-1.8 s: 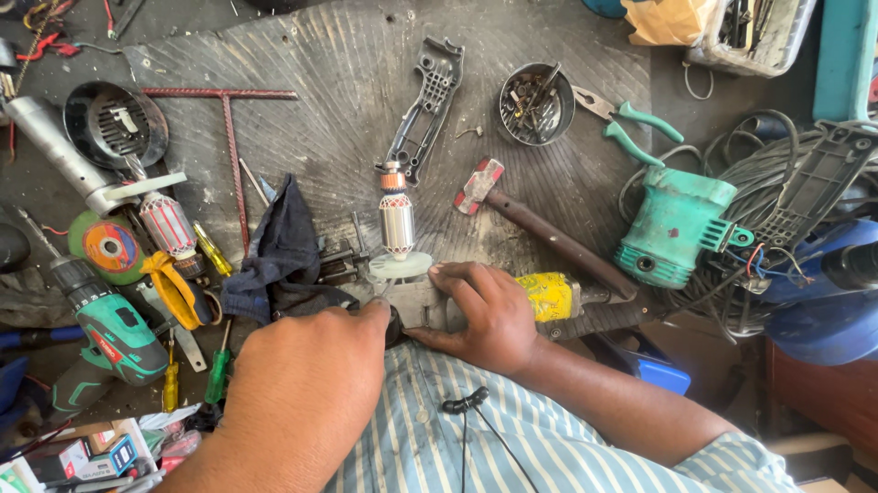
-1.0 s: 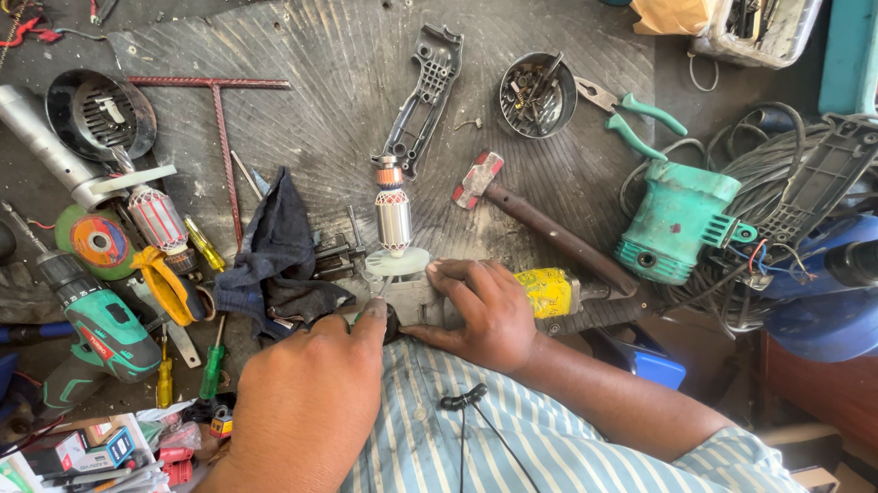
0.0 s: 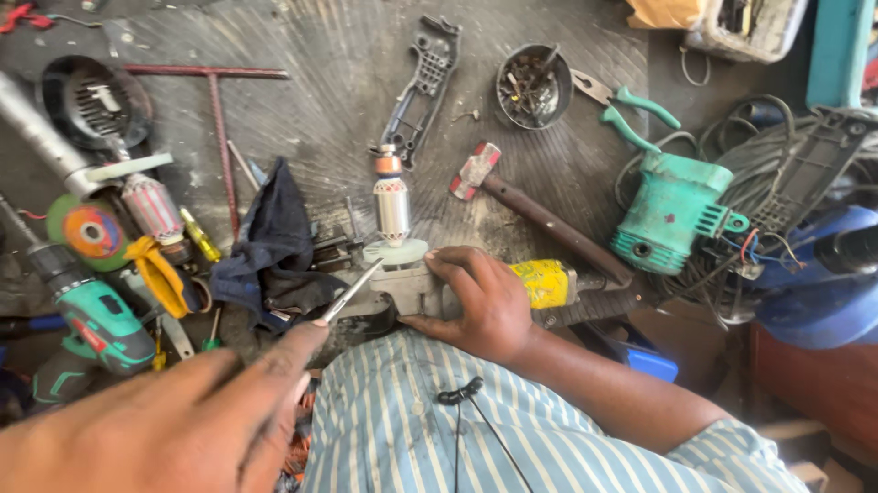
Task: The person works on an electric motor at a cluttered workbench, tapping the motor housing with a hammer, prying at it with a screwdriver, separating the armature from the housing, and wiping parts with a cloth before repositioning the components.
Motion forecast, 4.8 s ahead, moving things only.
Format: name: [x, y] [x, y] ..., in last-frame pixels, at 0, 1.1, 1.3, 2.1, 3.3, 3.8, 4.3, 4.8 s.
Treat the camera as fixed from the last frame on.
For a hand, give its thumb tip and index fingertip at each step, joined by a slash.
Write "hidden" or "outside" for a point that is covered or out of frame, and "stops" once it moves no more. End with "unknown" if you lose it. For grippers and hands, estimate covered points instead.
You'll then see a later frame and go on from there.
large green-handled flat screwdriver: [329, 315] [239, 218] [234, 221] [341, 272] [330, 325] [362, 293] [348, 324] [332, 307]
left hand: [283, 396]/[308, 318] [250, 256]/[213, 243] [241, 252]/[206, 230] [356, 269]/[357, 253] [310, 366]/[314, 326] [312, 325]/[308, 323] [342, 364]/[348, 319] [329, 334]/[328, 306]
right hand: [412, 320]/[432, 259] [426, 300]/[445, 256] [417, 245]/[453, 175] [411, 325]/[463, 217] [409, 311]/[435, 274] [410, 316]/[403, 286] stops

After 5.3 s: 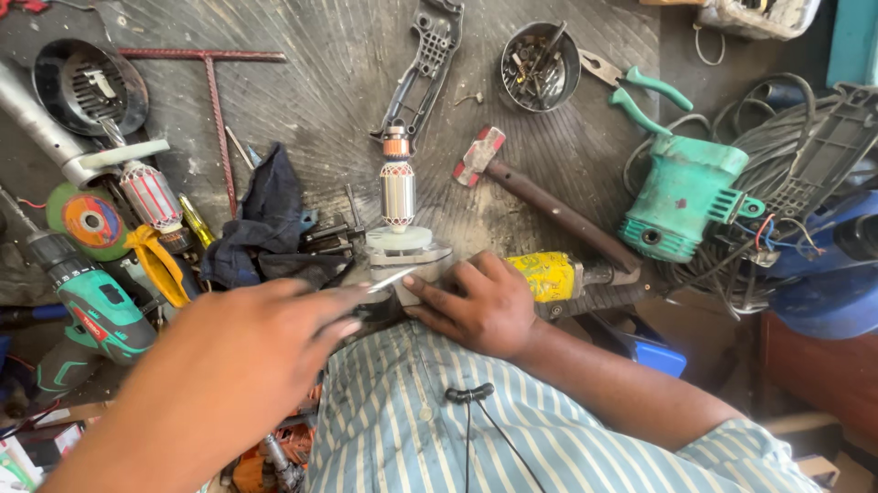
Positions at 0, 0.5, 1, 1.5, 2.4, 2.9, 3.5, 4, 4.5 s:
large green-handled flat screwdriver: [370, 290] [392, 285] [408, 284] [279, 202] [287, 204] stops
motor armature with fan and metal end plate: [398, 196] [398, 196] [398, 196] [389, 187] [404, 251] [493, 212] [709, 205] [862, 291] [548, 277]
yellow and silver tool gear housing: [480, 279] [491, 276] [490, 271] [474, 297] stops
red-headed hammer with brown handle: [530, 193] [530, 193] [530, 193] [530, 193] [530, 193] [530, 193] [530, 193] [527, 202] [347, 271]
left hand: [332, 342]/[341, 306] [373, 325]/[380, 290] [387, 337]/[404, 279] [295, 263]/[290, 226] [339, 216]/[353, 207] [211, 225]/[183, 206] [371, 258]/[378, 213] [531, 228]/[550, 208] [364, 361]/[331, 258]
right hand: [417, 311]/[408, 281] [416, 311]/[410, 285] [423, 310]/[425, 290] [443, 254]/[437, 220] [438, 341]/[422, 171] [454, 287]/[511, 129] [670, 252]/[759, 137] [853, 362]/outside [492, 328]/[562, 210]

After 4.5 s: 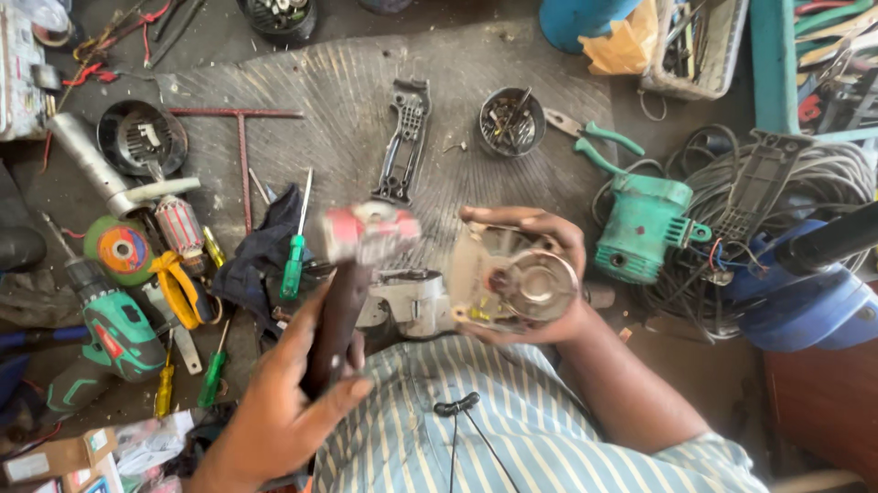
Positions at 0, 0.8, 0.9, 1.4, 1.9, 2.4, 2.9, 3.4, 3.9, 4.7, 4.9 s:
motor armature with fan and metal end plate: [514, 279] [471, 254] [471, 253] [465, 256] [477, 266] [483, 289] [436, 386] [405, 407] [327, 220] [392, 354] [405, 371]
yellow and silver tool gear housing: [446, 305] [446, 305] [446, 305] [446, 305] [446, 305] [446, 305] [446, 305] [446, 305] [446, 305] [474, 337] [471, 338]
red-headed hammer with brown handle: [347, 290] hidden hidden hidden [263, 256] stops
left hand: [360, 374]/[334, 281] [355, 426]/[336, 386] [365, 429]/[348, 390] [365, 423]/[350, 379] [275, 315]/[251, 269] [426, 362]/[396, 275] [427, 366]/[430, 305] [358, 330]/[415, 333] [325, 262]/[376, 220] [410, 373]/[397, 332] [418, 391]/[404, 356]
right hand: [474, 335]/[523, 225] [433, 299]/[474, 204] [435, 310]/[472, 213] [435, 303]/[463, 216] [443, 324]/[486, 207] [462, 379]/[512, 195] outside/[411, 305] outside/[340, 391] [493, 330]/[536, 194] [470, 367]/[472, 338] [470, 359]/[466, 334]

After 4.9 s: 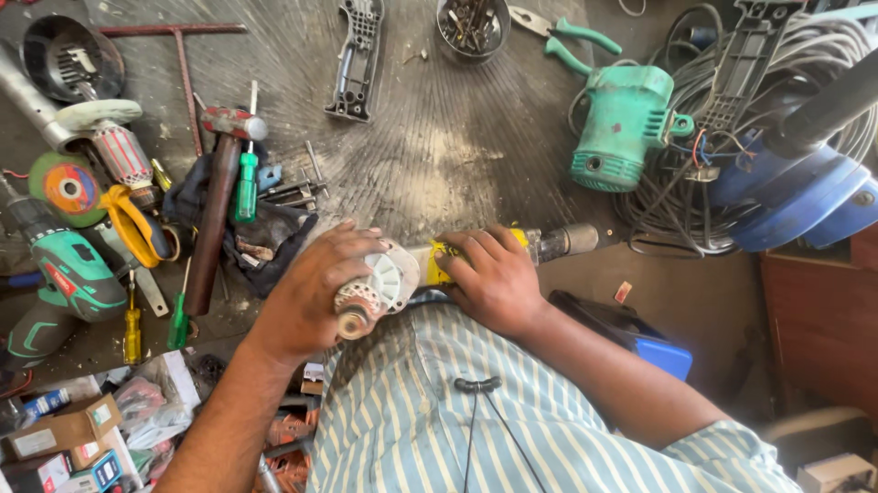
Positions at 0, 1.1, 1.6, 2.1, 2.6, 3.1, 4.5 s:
motor armature with fan and metal end plate: [373, 289] [378, 266] [375, 270] [375, 278] [374, 270] [374, 269] [367, 272]
yellow and silver tool gear housing: [447, 262] [464, 255] [460, 257] [463, 261] [447, 260] [456, 255] [456, 255]
red-headed hammer with brown handle: [221, 185] [221, 185] [221, 185] [221, 185] [221, 185] [227, 177] [467, 274]
left hand: [388, 309]/[368, 268] [385, 319]/[365, 225] [380, 317]/[371, 235] [380, 322]/[369, 237] [376, 320]/[342, 217] [231, 251]/[195, 225] [377, 319]/[358, 233]
right hand: [449, 286]/[442, 258] [427, 281]/[416, 253] [418, 294]/[408, 271] [421, 288]/[409, 273] [424, 291]/[411, 282] [462, 249]/[481, 251] [488, 308]/[492, 275]

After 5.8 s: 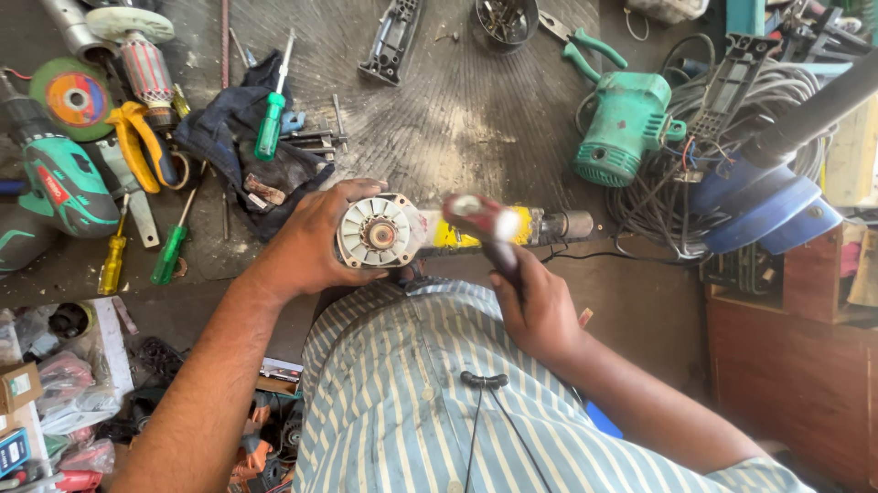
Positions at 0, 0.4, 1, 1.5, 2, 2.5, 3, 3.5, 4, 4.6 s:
large green-handled flat screwdriver: [277, 96] [277, 96] [277, 96] [277, 96] [277, 96] [277, 96] outside outside stops
motor armature with fan and metal end plate: [379, 233] [381, 232] [388, 224] [397, 228] [391, 234] [381, 232] [377, 228] stops
red-headed hammer with brown handle: [499, 251] [479, 240] [468, 103] [466, 115] [466, 115] [466, 115] [466, 115] [470, 111] [477, 109] [533, 182]
dark blue cloth rag: [254, 148] [254, 148] [254, 148] [254, 148] [254, 148] [265, 143] [148, 44] [125, 50] stops
blue T-handle hex key: [292, 122] [292, 122] [292, 122] [292, 122] [292, 122] [292, 122] [292, 122] [279, 128] [258, 142] [324, 243]
left hand: [380, 278]/[375, 188] [380, 279]/[374, 187] [371, 272]/[351, 183] [371, 264]/[373, 243] [365, 259]/[372, 254] [288, 196]/[279, 121] [143, 70]/[134, 17] [272, 108]/[272, 112] [294, 211]/[296, 186] [335, 254]/[348, 240]
right hand: [489, 277]/[500, 251] [492, 268]/[501, 243] [490, 143]/[486, 100] [405, 282]/[397, 185] [405, 278]/[394, 195] [398, 270]/[386, 194] [390, 273]/[387, 193] [476, 113]/[496, 77] [470, 115]/[487, 96] [514, 204]/[524, 185]

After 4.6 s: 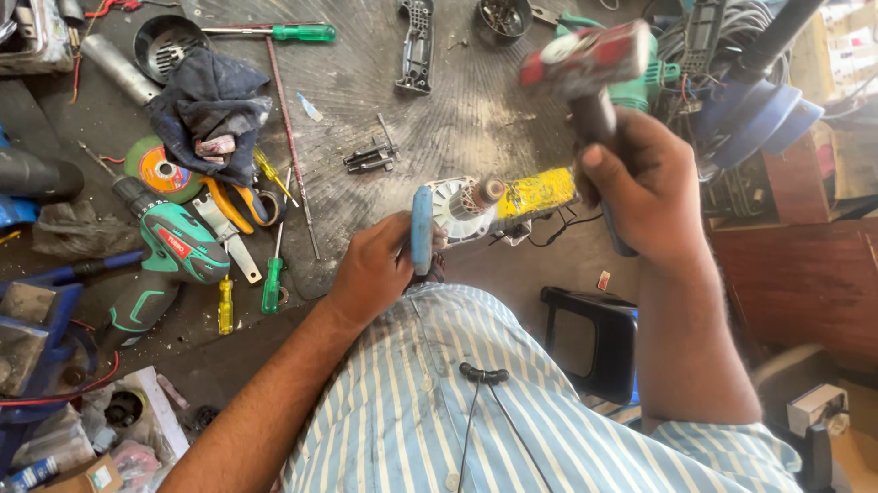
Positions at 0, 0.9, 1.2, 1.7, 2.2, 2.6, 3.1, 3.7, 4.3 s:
red-headed hammer with brown handle: [598, 126] [551, 230] [538, 242] [525, 248] [518, 245] [585, 182] [528, 229] [521, 223] [520, 216]
blue T-handle hex key: [421, 230] [443, 248] [444, 236] [441, 249] [434, 254] [362, 208] [355, 190] [378, 175] [448, 199]
left hand: [422, 243]/[433, 227] [433, 248]/[450, 224] [427, 241]/[444, 223] [430, 253]/[445, 228] [429, 254]/[443, 231] [393, 227]/[387, 202] [377, 212]/[373, 204] [375, 217]/[367, 204] [432, 206]/[394, 175]
right hand: [585, 147]/[584, 134] [562, 268]/[563, 209] [558, 273]/[553, 226] [545, 278]/[537, 229] [535, 273]/[532, 223] [577, 209]/[581, 184] [532, 250]/[537, 226] [527, 245]/[526, 215] [530, 237]/[522, 210]

